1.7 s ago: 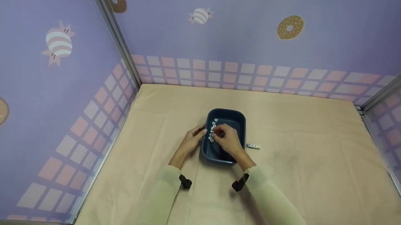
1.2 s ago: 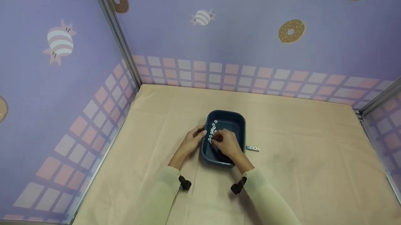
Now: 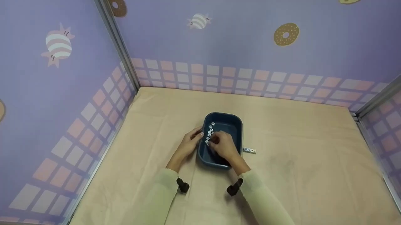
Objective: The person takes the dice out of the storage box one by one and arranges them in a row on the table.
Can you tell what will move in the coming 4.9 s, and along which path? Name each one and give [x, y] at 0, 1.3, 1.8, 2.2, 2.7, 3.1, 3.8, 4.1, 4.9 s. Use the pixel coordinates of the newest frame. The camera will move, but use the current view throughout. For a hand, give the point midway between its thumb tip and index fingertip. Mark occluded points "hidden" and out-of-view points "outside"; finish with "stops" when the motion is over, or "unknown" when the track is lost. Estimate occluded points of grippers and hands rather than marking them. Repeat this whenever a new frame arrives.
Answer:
small white die: hidden [209, 144] [209, 145] [210, 143] [218, 138] [252, 138] [259, 151] stops
right hand: [208, 139] [206, 142] [207, 142] [208, 141] [216, 136] [248, 137] [257, 150] stops

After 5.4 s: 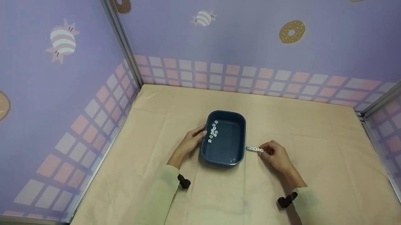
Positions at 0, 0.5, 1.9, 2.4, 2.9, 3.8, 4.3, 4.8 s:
small white die: [209, 141] [209, 141] [209, 140] [209, 142] [210, 143] [215, 137] [254, 134] [266, 150]
right hand: [257, 149] [258, 136] [207, 137] [207, 139] [208, 139] [213, 135] [251, 133] [263, 148]

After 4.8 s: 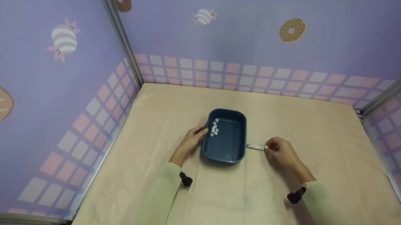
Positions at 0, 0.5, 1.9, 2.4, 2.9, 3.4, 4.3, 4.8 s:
right hand: [263, 145] [263, 147] [260, 146] [258, 133] [216, 126] [210, 130] [209, 133] [210, 136]

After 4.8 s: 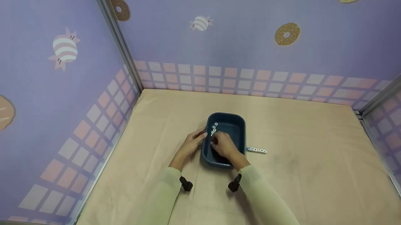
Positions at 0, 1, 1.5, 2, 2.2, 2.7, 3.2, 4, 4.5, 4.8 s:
small white die: [212, 142] [258, 136] [269, 150] stops
right hand: [210, 140] [254, 135] [267, 148] [265, 150] [264, 150] [263, 150] [241, 131] [213, 132] [212, 134] [212, 135]

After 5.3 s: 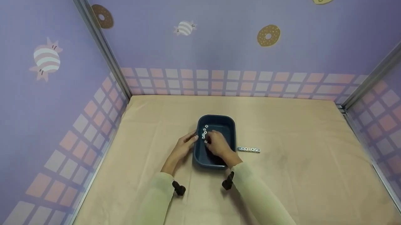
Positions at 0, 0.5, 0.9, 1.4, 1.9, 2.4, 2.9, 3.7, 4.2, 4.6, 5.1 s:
small white die: [206, 142] [205, 142] [206, 137] [243, 132] [263, 147] [262, 150] stops
right hand: [203, 139] [203, 139] [204, 135] [239, 132] [261, 145] [260, 149] [258, 149] [257, 150] [230, 128] [206, 126] [205, 131]

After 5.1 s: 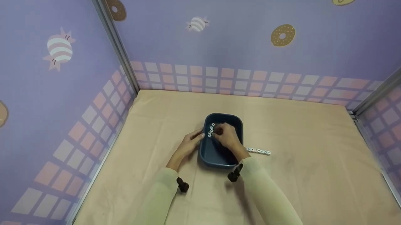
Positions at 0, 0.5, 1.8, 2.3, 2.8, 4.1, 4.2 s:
small white die: [213, 134] [213, 134] [243, 131] [274, 148] [273, 153] stops
right hand: [212, 130] [212, 132] [241, 130] [272, 147] [270, 152] [267, 151] [267, 151]

